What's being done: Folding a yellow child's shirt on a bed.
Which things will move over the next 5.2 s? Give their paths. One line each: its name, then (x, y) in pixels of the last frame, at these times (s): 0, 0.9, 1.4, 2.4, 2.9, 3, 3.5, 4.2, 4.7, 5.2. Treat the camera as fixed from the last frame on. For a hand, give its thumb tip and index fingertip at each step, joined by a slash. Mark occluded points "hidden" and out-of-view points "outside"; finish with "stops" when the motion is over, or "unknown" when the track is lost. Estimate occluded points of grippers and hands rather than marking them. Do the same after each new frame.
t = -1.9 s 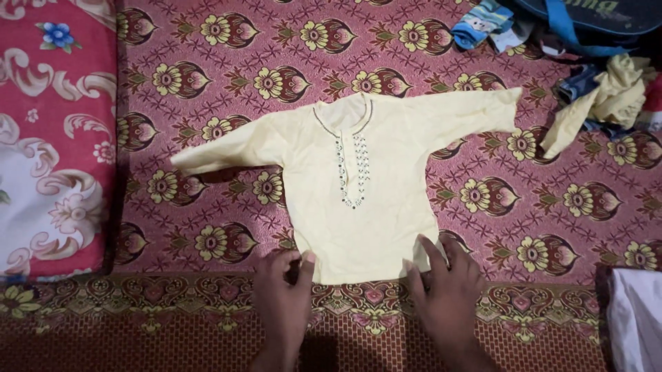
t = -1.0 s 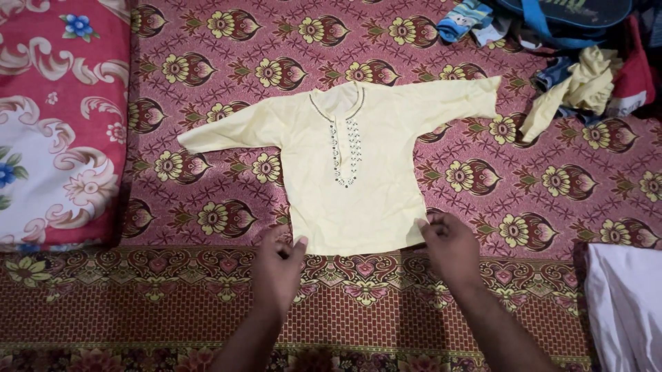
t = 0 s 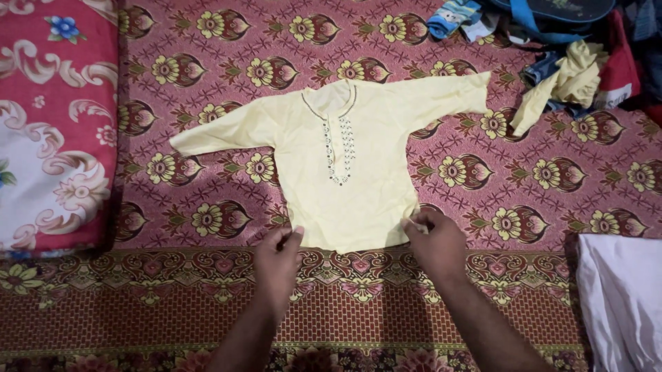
pale yellow embroidered child's shirt: (342, 167) (349, 175) (349, 179) (355, 176) (355, 178) (355, 178) (342, 187) (338, 185) (335, 49) (346, 240)
left hand: (299, 232)/(302, 238) (297, 253)/(294, 257) (298, 260)/(294, 275) (326, 228)/(308, 176) (341, 221)/(335, 185) (356, 201)/(351, 168) (296, 131)/(293, 108) (276, 142)/(273, 125) (182, 51)/(179, 44) (210, 365)/(220, 339)
right hand: (405, 225)/(413, 224) (423, 238)/(432, 246) (425, 240)/(437, 247) (391, 217)/(404, 168) (478, 132)/(521, 111) (474, 108)/(520, 86) (458, 101)/(480, 89) (405, 123)/(397, 112) (510, 20)/(510, 0) (472, 301)/(461, 269)

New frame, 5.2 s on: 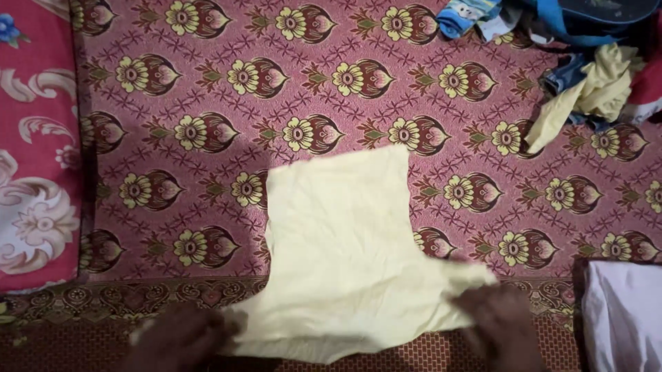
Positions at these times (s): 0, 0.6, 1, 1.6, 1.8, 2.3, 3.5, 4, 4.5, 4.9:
pale yellow embroidered child's shirt: (341, 258) (340, 261) (340, 250) (337, 255) (337, 259) (347, 258) (341, 247) (346, 243) (346, 240) (359, 245)
left hand: outside/(214, 362) (271, 221)/(265, 221) (288, 170)/(281, 158) (340, 233)/(347, 188) (340, 240)/(322, 180) (313, 227)/(266, 162) (465, 335)/(462, 262) (496, 333)/(491, 270) (466, 313)/(451, 247) (429, 273)/(423, 251)
right hand: (471, 324)/(461, 293) (415, 221)/(435, 203) (393, 160)/(401, 152) (333, 248)/(333, 206) (329, 261)/(327, 200) (391, 204)/(425, 137) (536, 296)/(530, 291) (531, 276)/(530, 276) (549, 292)/(545, 293) (487, 289)/(495, 274)

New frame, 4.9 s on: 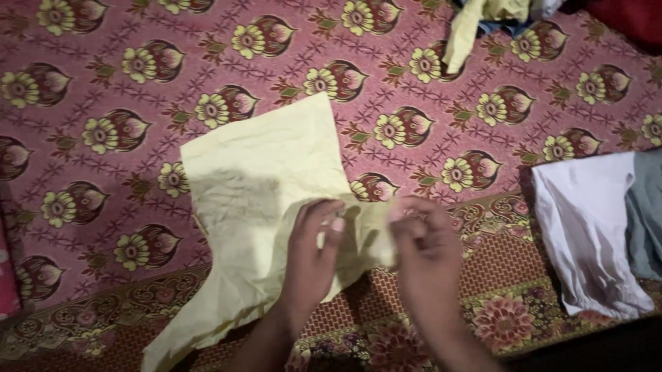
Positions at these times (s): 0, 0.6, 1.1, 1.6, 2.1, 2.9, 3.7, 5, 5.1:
pale yellow embroidered child's shirt: (274, 212) (283, 213) (283, 217) (285, 219) (291, 224) (294, 226) (283, 229) (267, 221) (267, 217)
left hand: (340, 221)/(342, 203) (291, 223)/(281, 202) (273, 213)/(278, 189) (256, 283)/(239, 240) (182, 369)/(172, 349) (180, 365)/(171, 369) (129, 353)/(131, 360) (271, 227)/(261, 218) (282, 217)/(271, 211)
right hand: (395, 221)/(400, 205) (310, 256)/(317, 214) (315, 269)/(328, 219) (308, 280)/(320, 228) (242, 362)/(223, 309) (241, 359)/(216, 307) (238, 357)/(212, 307) (282, 257)/(290, 213) (291, 243)/(292, 214)

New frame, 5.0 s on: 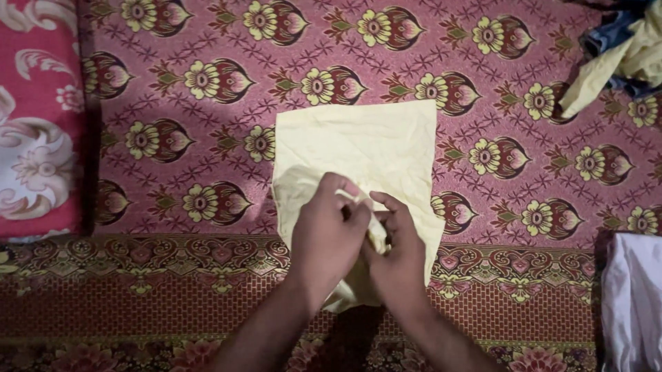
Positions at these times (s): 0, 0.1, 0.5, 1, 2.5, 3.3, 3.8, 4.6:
pale yellow embroidered child's shirt: (356, 196) (355, 192) (352, 197) (351, 198) (340, 195) (334, 192) stops
left hand: (366, 204)/(355, 193) (380, 197)/(365, 188) (350, 221)/(333, 192) (364, 252)/(349, 209) (360, 195)/(412, 164) (337, 160)/(368, 153) (375, 197)/(407, 149) (358, 111)/(346, 97)
right hand: (355, 236)/(378, 195) (367, 225)/(376, 196) (371, 217)/(382, 191) (370, 221)/(373, 190) (388, 233)/(423, 231) (350, 266)/(368, 241) (338, 241)/(381, 205) (336, 254)/(383, 218)

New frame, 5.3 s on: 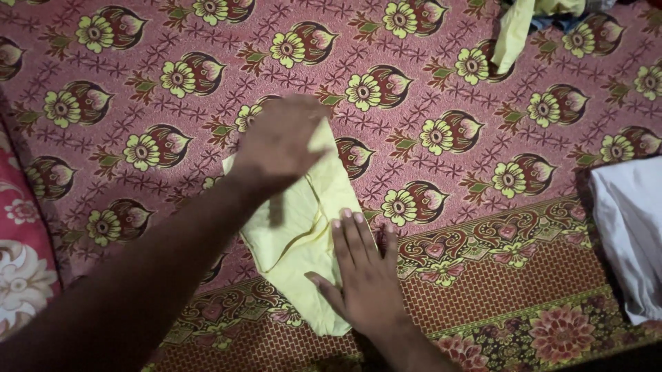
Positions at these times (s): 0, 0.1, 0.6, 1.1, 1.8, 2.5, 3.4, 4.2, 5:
pale yellow embroidered child's shirt: (305, 219) (306, 221) (304, 213) (305, 217) (317, 213) (307, 219) (305, 223) (307, 226) (307, 233)
left hand: (328, 152)/(325, 109) (336, 177)/(342, 126) (224, 164)/(204, 152) (235, 173)/(224, 176) (264, 145)/(248, 130) (298, 202)/(289, 161) (301, 210)/(326, 187) (310, 325)/(310, 290) (302, 324)/(307, 289)
right hand: (314, 277)/(339, 222) (311, 277)/(337, 223) (280, 319)/(287, 283) (298, 303)/(299, 288) (322, 294)/(330, 280) (310, 303)/(288, 257) (333, 312)/(300, 281) (376, 339)/(309, 294) (353, 345)/(313, 295)

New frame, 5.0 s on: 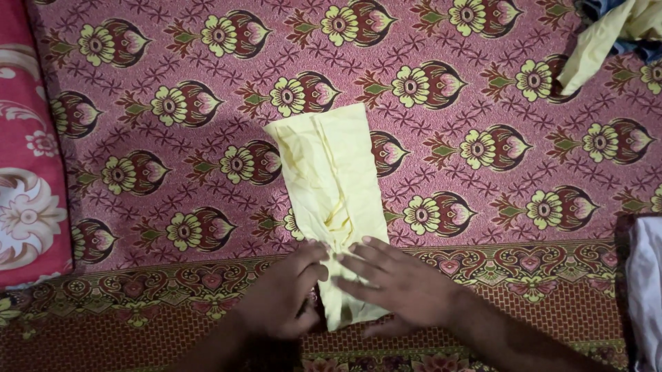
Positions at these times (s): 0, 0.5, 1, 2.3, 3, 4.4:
pale yellow embroidered child's shirt: (336, 213) (333, 213) (328, 212) (332, 176) (325, 168) (324, 175)
left hand: (314, 303)/(327, 269) (322, 218)/(332, 173) (353, 228)/(361, 172) (285, 160)/(291, 137) (308, 159)/(304, 139) (308, 126)/(294, 115)
right hand: (363, 333)/(333, 276) (350, 323)/(309, 298) (342, 319)/(317, 291) (300, 162)/(284, 147) (354, 160)/(366, 141) (333, 177)/(346, 125)

